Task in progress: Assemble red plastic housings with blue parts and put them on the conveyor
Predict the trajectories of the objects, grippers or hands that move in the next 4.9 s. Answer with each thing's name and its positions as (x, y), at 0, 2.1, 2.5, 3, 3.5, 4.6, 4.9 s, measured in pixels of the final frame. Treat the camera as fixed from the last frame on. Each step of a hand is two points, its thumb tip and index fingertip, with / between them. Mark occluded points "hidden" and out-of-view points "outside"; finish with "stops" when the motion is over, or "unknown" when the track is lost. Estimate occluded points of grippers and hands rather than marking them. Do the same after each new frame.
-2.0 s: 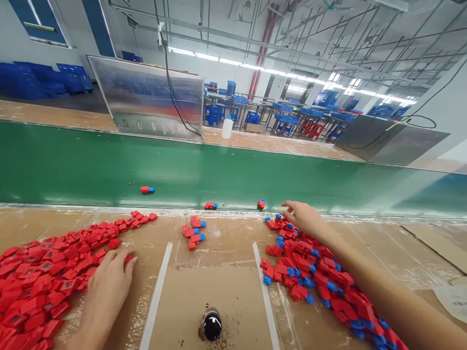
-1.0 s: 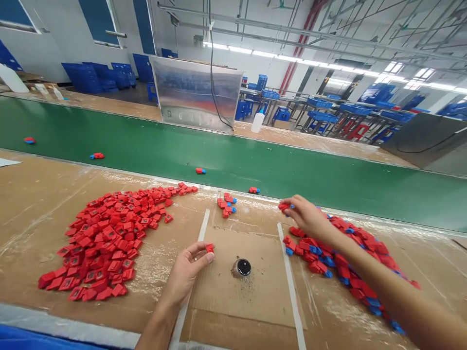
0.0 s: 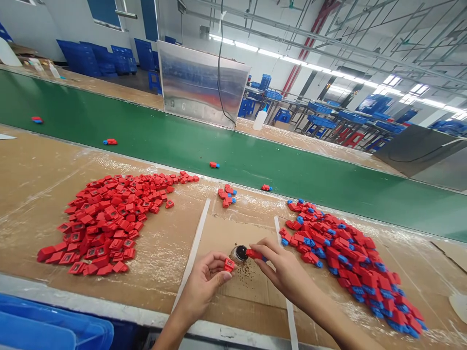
red and blue plastic part: (254, 254) (342, 221) hidden hidden hidden hidden hidden
red and blue plastic part: (266, 188) (266, 188) (299, 182) (309, 184) (273, 258) (262, 257) (260, 259)
red plastic housing: hidden (171, 200) (174, 203) (175, 212) (177, 224) (222, 274) (227, 276)
left hand: (234, 272)/(232, 265) (177, 198)/(172, 191) (175, 201)/(176, 201) (179, 217)/(182, 220) (183, 226)/(182, 224) (230, 282)/(229, 267) (235, 282)/(232, 272)
right hand: (257, 258)/(248, 251) (337, 218)/(332, 215) (291, 190)/(291, 189) (299, 190)/(298, 187) (270, 254)/(262, 244) (261, 257)/(255, 250) (260, 261)/(255, 252)

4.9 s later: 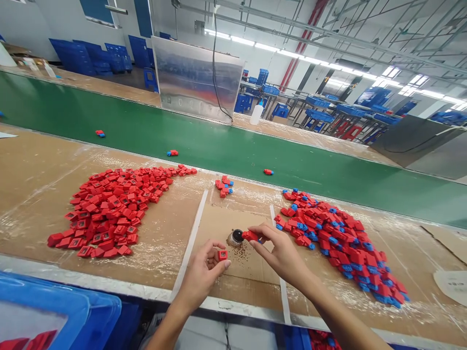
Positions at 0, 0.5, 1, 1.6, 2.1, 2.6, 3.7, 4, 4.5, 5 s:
red and blue plastic part: (251, 235) (242, 250) (240, 259) (240, 258) (357, 205) hidden hidden hidden hidden hidden
red plastic housing: (223, 255) (231, 258) (232, 262) (231, 260) (346, 204) hidden hidden hidden hidden hidden
red and blue plastic part: (269, 172) (269, 172) (269, 172) (269, 172) (269, 172) (295, 156) (273, 235) (261, 234) (249, 234) (247, 230)
red plastic housing: hidden hidden hidden hidden hidden hidden hidden (175, 215) (212, 239) (227, 253)
left hand: (230, 260)/(228, 252) (236, 267)/(238, 257) (236, 268)/(239, 263) (238, 266)/(240, 261) (170, 186)/(163, 183) (161, 191)/(157, 187) (171, 209)/(172, 211) (181, 217)/(178, 213) (218, 246)/(216, 234) (230, 263)/(230, 254)
right hand: (253, 241)/(248, 233) (244, 255)/(239, 247) (241, 263)/(234, 257) (240, 263)/(232, 256) (350, 205)/(344, 205) (290, 174)/(291, 171) (274, 244)/(265, 235) (262, 239)/(255, 230) (253, 241)/(249, 236) (251, 236)/(248, 230)

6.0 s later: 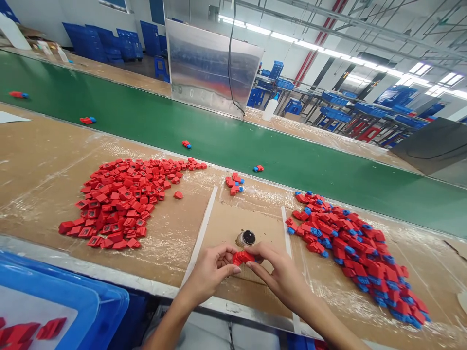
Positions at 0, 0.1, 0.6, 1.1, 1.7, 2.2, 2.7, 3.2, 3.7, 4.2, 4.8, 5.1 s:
red and blue plastic part: (247, 257) (246, 257) (248, 261) (378, 211) hidden hidden hidden hidden hidden hidden hidden hidden
red and blue plastic part: (258, 168) (258, 168) (258, 168) (258, 168) (272, 175) (276, 199) (261, 238) (258, 238) (260, 234) (246, 247) (245, 254) (240, 260)
red plastic housing: (178, 195) (178, 195) (178, 195) (178, 195) (178, 198) (203, 219) (199, 219) (223, 235) (231, 245) (235, 255) (235, 256) (232, 260)
left hand: (242, 269)/(245, 259) (240, 270)/(245, 261) (240, 274)/(244, 263) (182, 188)/(179, 184) (183, 198)/(179, 193) (205, 221)/(212, 219) (201, 222)/(205, 220) (224, 235)/(222, 232) (236, 252)/(236, 239) (237, 265)/(242, 251) (238, 265)/(242, 255) (237, 269)/(241, 266)
right hand: (249, 262)/(244, 256) (248, 263)/(242, 261) (249, 266)/(242, 264) (365, 216)/(362, 214) (269, 170)/(273, 171) (278, 199)/(275, 194) (268, 244)/(265, 236) (262, 242)/(258, 238) (264, 236)/(258, 233) (249, 252)/(242, 244) (246, 256)/(239, 252) (242, 262)/(236, 266)

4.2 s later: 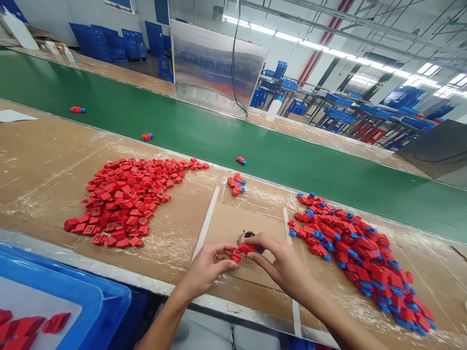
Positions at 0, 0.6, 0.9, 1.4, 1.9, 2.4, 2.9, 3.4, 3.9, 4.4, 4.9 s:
red and blue plastic part: (247, 248) (244, 254) (240, 259) (242, 263) (333, 215) hidden hidden hidden hidden hidden hidden
red plastic housing: (236, 256) (236, 257) (233, 260) (234, 263) (326, 212) hidden hidden hidden hidden hidden hidden
red and blue plastic part: (241, 160) (241, 160) (241, 160) (241, 160) (241, 160) (269, 153) (277, 176) (299, 238) (299, 240) (277, 238) (263, 238)
red plastic housing: hidden hidden hidden hidden hidden (169, 201) (185, 211) (193, 226) (220, 235) (237, 252) (235, 251)
left hand: (238, 265)/(244, 251) (239, 265)/(243, 256) (238, 269)/(242, 267) (238, 277)/(246, 267) (180, 191)/(172, 186) (173, 201)/(170, 199) (184, 213)/(188, 214) (194, 228)/(194, 228) (227, 241)/(226, 230) (241, 260)/(240, 251) (239, 258)/(241, 253)
right hand: (250, 252)/(243, 245) (247, 257)/(241, 252) (243, 262)/(237, 266) (246, 268)/(238, 267) (334, 216)/(330, 213) (264, 169)/(265, 166) (271, 196)/(271, 196) (280, 237)/(273, 233) (281, 244)/(273, 236) (271, 244)/(266, 236) (263, 244)/(256, 240)

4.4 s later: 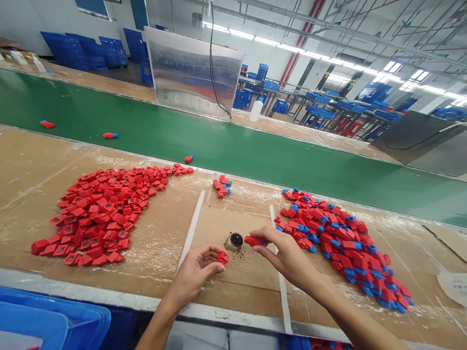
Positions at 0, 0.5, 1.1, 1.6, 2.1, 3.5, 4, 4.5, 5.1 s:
red and blue plastic part: (252, 240) (245, 241) (245, 235) (231, 258) (227, 267) hidden hidden hidden hidden
red plastic housing: (223, 258) (220, 257) (220, 260) (222, 263) (220, 268) hidden hidden hidden hidden
red and blue plastic part: (188, 158) (188, 158) (188, 158) (188, 158) (188, 158) (188, 158) (244, 160) (282, 214) (268, 228)
red plastic housing: hidden hidden hidden hidden hidden (164, 188) (174, 195) (204, 235) (223, 256)
left hand: (226, 265)/(226, 256) (224, 264)/(226, 258) (224, 270)/(225, 261) (225, 272)/(232, 261) (222, 275)/(232, 270) (163, 189)/(163, 189) (179, 194)/(178, 196) (210, 240)/(209, 226) (227, 263)/(227, 250)
right hand: (255, 245)/(250, 237) (248, 246)/(241, 243) (247, 240)/(241, 235) (234, 263)/(225, 255) (231, 270)/(223, 274) (247, 171)/(237, 166) (248, 194)/(247, 192) (260, 227)/(254, 230) (258, 232)/(252, 227)

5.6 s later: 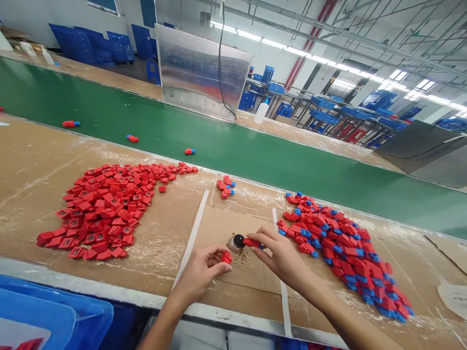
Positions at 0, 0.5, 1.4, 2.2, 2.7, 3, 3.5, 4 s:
red and blue plastic part: (252, 242) (241, 245) (225, 266) (354, 221) hidden hidden hidden hidden
red plastic housing: (227, 257) (227, 257) (228, 262) (274, 236) hidden hidden hidden hidden
red and blue plastic part: (190, 152) (190, 152) (190, 152) (190, 152) (190, 152) (190, 152) (243, 158) (314, 255)
red plastic housing: hidden hidden hidden hidden hidden (167, 177) (183, 209) (209, 232)
left hand: (232, 266)/(232, 258) (231, 267)/(230, 258) (231, 272)/(235, 261) (208, 231)/(208, 216) (168, 180)/(165, 177) (172, 178)/(170, 180) (184, 203)/(184, 217) (211, 224)/(209, 232)
right hand: (253, 246)/(246, 239) (251, 247)/(244, 239) (237, 266)/(234, 261) (286, 240)/(279, 236) (298, 208)/(294, 202) (234, 163)/(231, 159) (238, 179)/(238, 177) (269, 240)/(263, 234)

